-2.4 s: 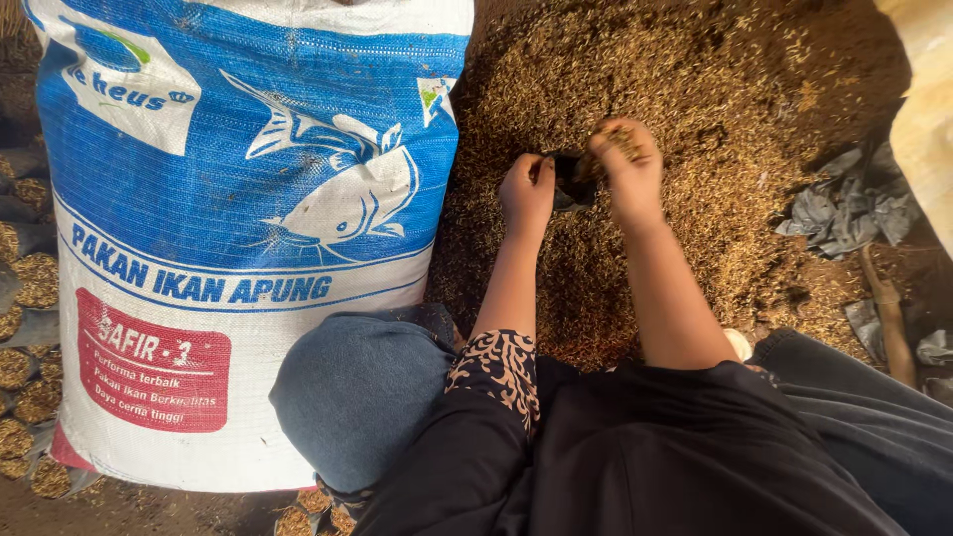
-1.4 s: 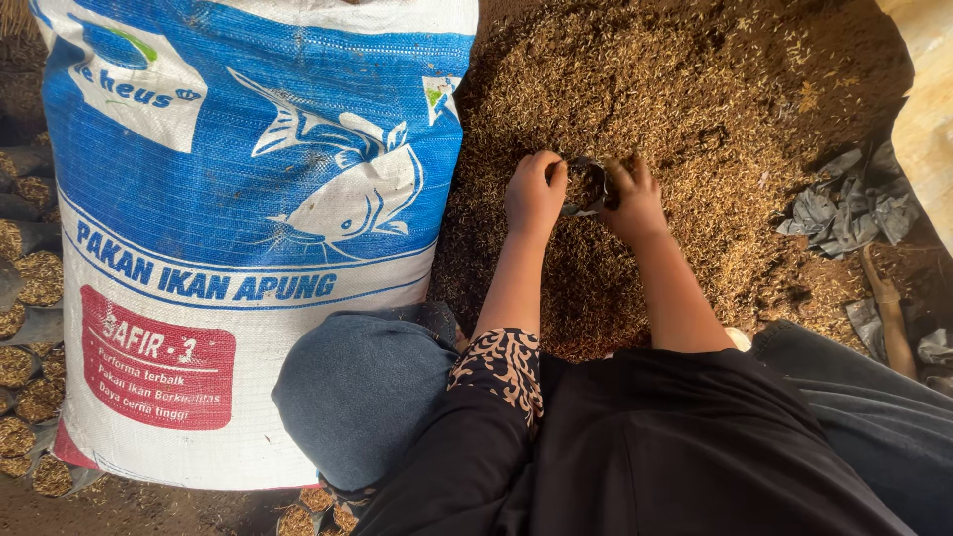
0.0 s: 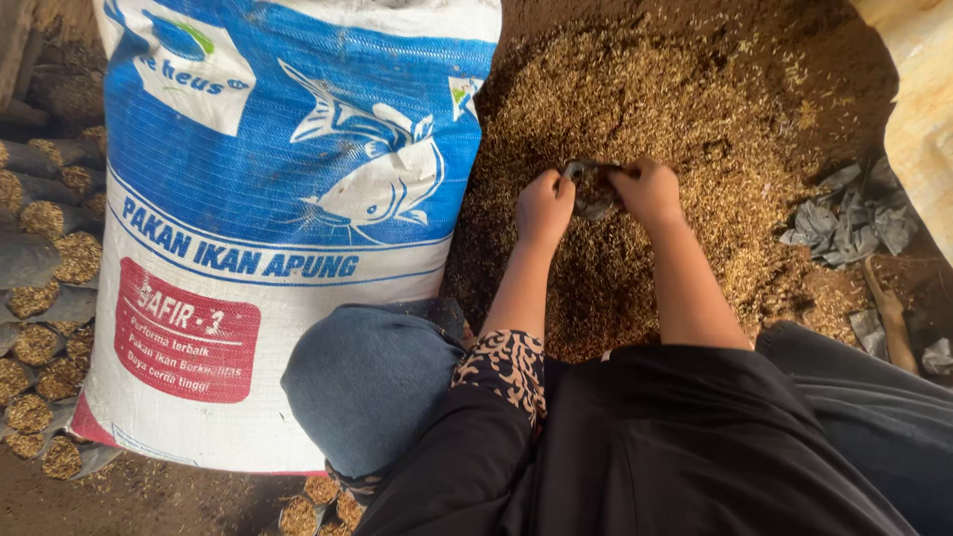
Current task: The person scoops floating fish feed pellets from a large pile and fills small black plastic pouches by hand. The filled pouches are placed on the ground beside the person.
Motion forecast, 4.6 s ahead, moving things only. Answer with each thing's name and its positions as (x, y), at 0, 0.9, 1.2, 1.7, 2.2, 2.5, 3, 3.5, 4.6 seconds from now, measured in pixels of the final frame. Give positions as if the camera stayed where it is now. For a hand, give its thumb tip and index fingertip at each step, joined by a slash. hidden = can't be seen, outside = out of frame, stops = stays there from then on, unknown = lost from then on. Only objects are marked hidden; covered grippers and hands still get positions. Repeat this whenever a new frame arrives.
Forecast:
small black plastic pouch: (591, 189) (586, 186) (583, 193) (592, 210) (581, 199) (578, 203) (575, 199) (567, 208) (562, 217)
left hand: (571, 171)/(561, 178) (568, 176)/(545, 154) (566, 176)/(561, 168) (591, 241)/(591, 224) (569, 171)/(563, 170) (569, 165)/(567, 184) (577, 208)/(550, 204) (549, 171)/(552, 175) (552, 175)/(544, 166)
right hand: (611, 177)/(623, 173) (611, 180)/(616, 169) (601, 178)/(601, 169) (627, 212)/(625, 204) (585, 183)/(587, 174) (588, 175)/(584, 184) (591, 169)/(583, 173) (594, 186)/(589, 193) (564, 188)/(563, 189)

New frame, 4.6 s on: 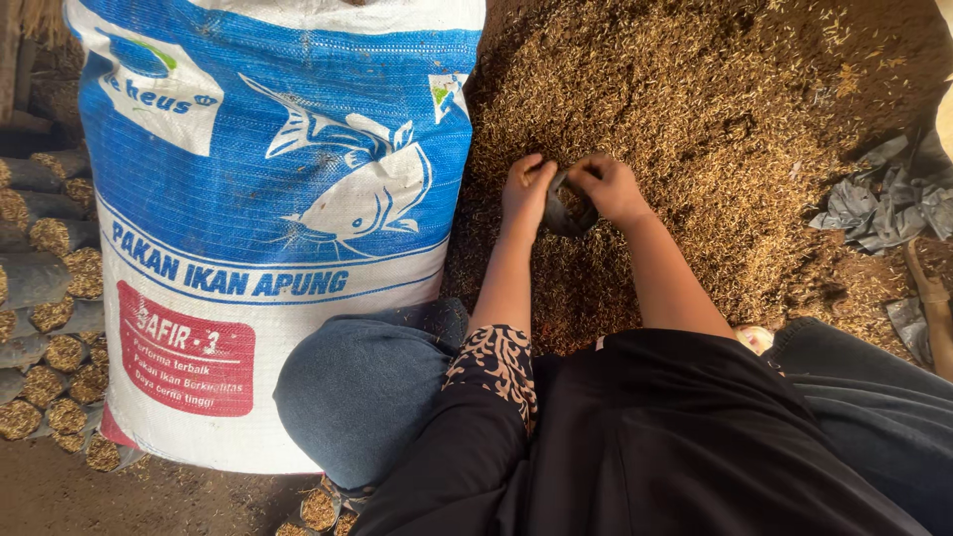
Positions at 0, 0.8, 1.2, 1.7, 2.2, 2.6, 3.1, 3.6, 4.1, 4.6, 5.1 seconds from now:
small black plastic pouch: (569, 204) (570, 184) (573, 191) (568, 190) (561, 185) (560, 190) (557, 194) (559, 189) (551, 191) (548, 198) (553, 203)
left hand: (557, 162)/(547, 151) (548, 169)/(547, 168) (549, 159)/(550, 144) (549, 182)/(550, 190) (535, 155)/(536, 163) (531, 156)/(541, 162) (544, 187)/(520, 196) (548, 193)/(534, 204) (531, 171)/(518, 170) (534, 164)/(532, 158) (531, 170)/(535, 178)
right hand: (571, 172)/(570, 173) (573, 157)/(575, 153) (590, 154)/(581, 158) (595, 156)/(591, 153) (571, 166)/(573, 158) (570, 155)/(567, 157) (576, 185)/(588, 179) (579, 184)/(581, 166) (565, 181)/(567, 176) (551, 175)/(551, 172) (550, 165)/(544, 161)

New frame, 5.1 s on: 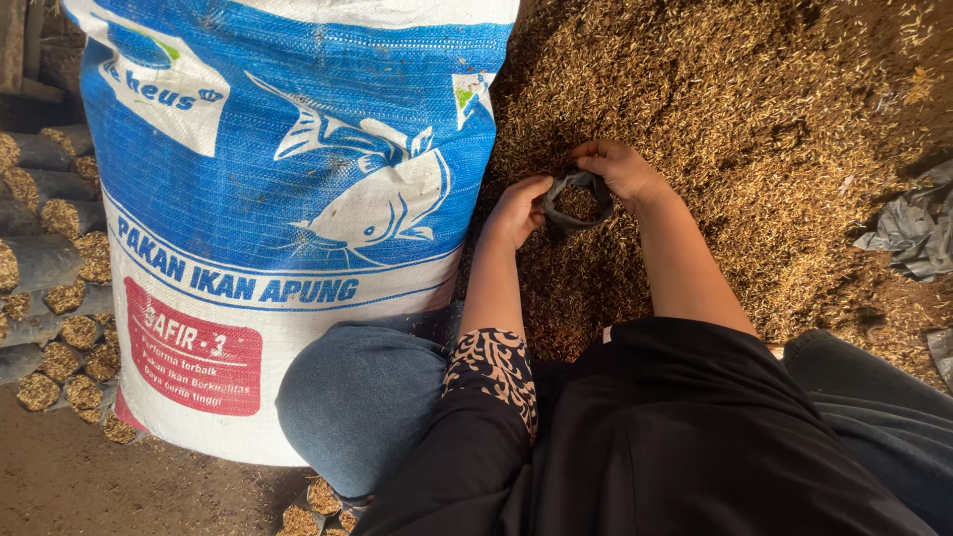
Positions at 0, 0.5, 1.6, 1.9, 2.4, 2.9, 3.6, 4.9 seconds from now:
small black plastic pouch: (576, 203) (574, 208) (564, 194) (565, 184) (574, 186) (571, 180) (642, 168) (645, 175)
left hand: (556, 167)/(560, 175) (567, 190)/(549, 176) (564, 215)/(522, 189) (534, 171)/(526, 167) (554, 167)/(537, 167) (554, 162)/(544, 161) (634, 191)/(632, 172) (644, 162)/(613, 137)
right hand: (577, 161)/(571, 156) (578, 188)/(582, 172) (591, 190)/(590, 171) (600, 172)/(604, 161) (596, 163)/(600, 153) (585, 185)/(586, 176) (643, 186)/(663, 164) (661, 206)/(645, 200)

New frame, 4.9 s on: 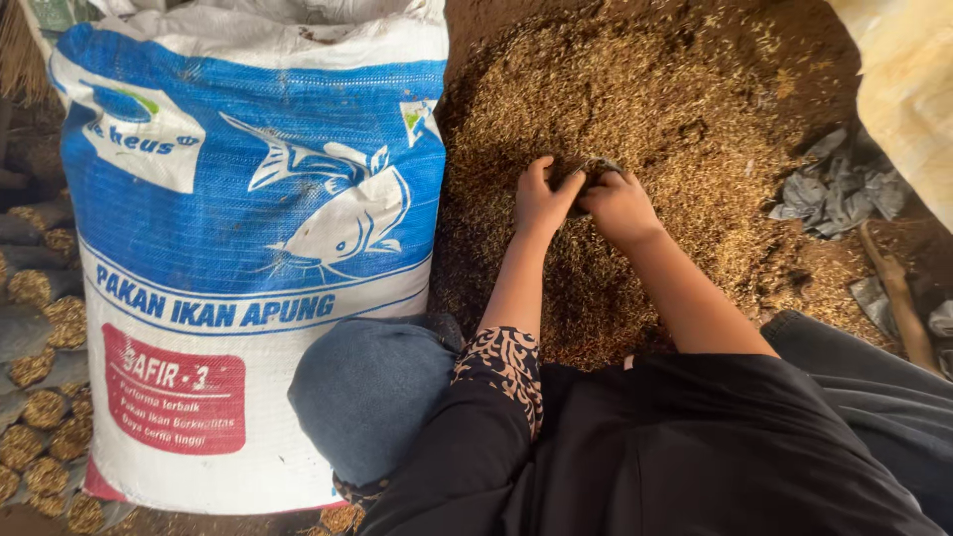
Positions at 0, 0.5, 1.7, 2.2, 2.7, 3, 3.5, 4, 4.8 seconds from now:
left hand: (577, 168)/(549, 153) (577, 192)/(577, 192) (579, 199)/(548, 208) (576, 198)/(558, 200) (573, 188)/(567, 202) (573, 188)/(566, 203) (571, 186)/(564, 203) (565, 164)/(556, 173) (558, 190)/(542, 203)
right hand: (602, 208)/(588, 206) (590, 230)/(582, 197) (615, 225)/(617, 202) (607, 183)/(580, 166) (597, 185)/(571, 177) (599, 183)/(584, 170) (606, 176)/(589, 164) (650, 189)/(693, 175) (623, 162)/(598, 149)

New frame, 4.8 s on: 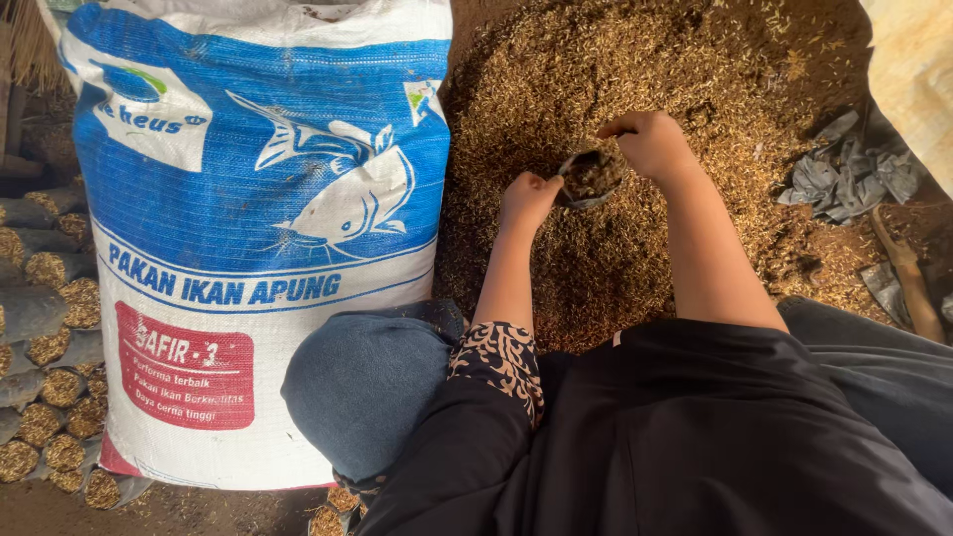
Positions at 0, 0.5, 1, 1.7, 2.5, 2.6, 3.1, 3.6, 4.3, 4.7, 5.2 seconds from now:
left hand: (564, 173)/(547, 187) (500, 172)/(488, 168) (502, 175)/(497, 175) (590, 183)/(575, 201) (577, 190)/(569, 201) (579, 191)/(566, 199) (578, 166)/(559, 161) (578, 161)/(561, 146) (563, 166)/(551, 169) (576, 177)/(572, 183) (586, 182)/(575, 196)
right hand: (629, 144)/(604, 132) (466, 111)/(463, 85) (509, 144)/(497, 134) (593, 152)/(587, 136) (598, 192)/(590, 183) (599, 180)/(597, 164) (599, 167)/(589, 155) (611, 172)/(606, 159) (738, 165)/(734, 146) (585, 185)/(578, 161) (611, 169)/(606, 160)

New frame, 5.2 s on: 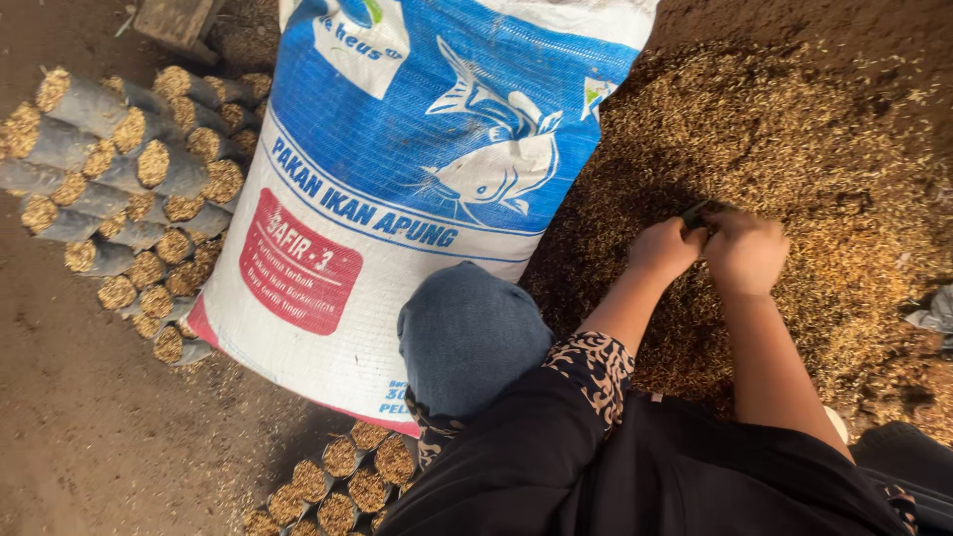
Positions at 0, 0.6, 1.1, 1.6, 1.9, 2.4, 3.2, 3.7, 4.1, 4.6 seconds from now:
small black plastic pouch: (706, 225) (713, 229) (716, 232) (719, 233) (719, 233) (719, 233) (711, 241) (692, 233) (725, 238) (733, 244)
left hand: (705, 230)/(686, 241) (700, 230)/(679, 248) (698, 244)/(688, 257) (645, 160)/(638, 165) (629, 156)/(627, 159) (675, 189)/(663, 215) (701, 252)/(689, 268) (700, 254)/(686, 268) (708, 205)/(696, 193) (712, 220)/(702, 213)
right hand: (730, 227)/(726, 218) (734, 235)/(760, 235) (715, 271)/(699, 243) (640, 189)/(637, 178) (593, 227)/(592, 184) (708, 205)/(707, 185) (708, 276)/(704, 233) (686, 220)/(695, 205) (766, 236)/(786, 239) (745, 238)/(758, 229)

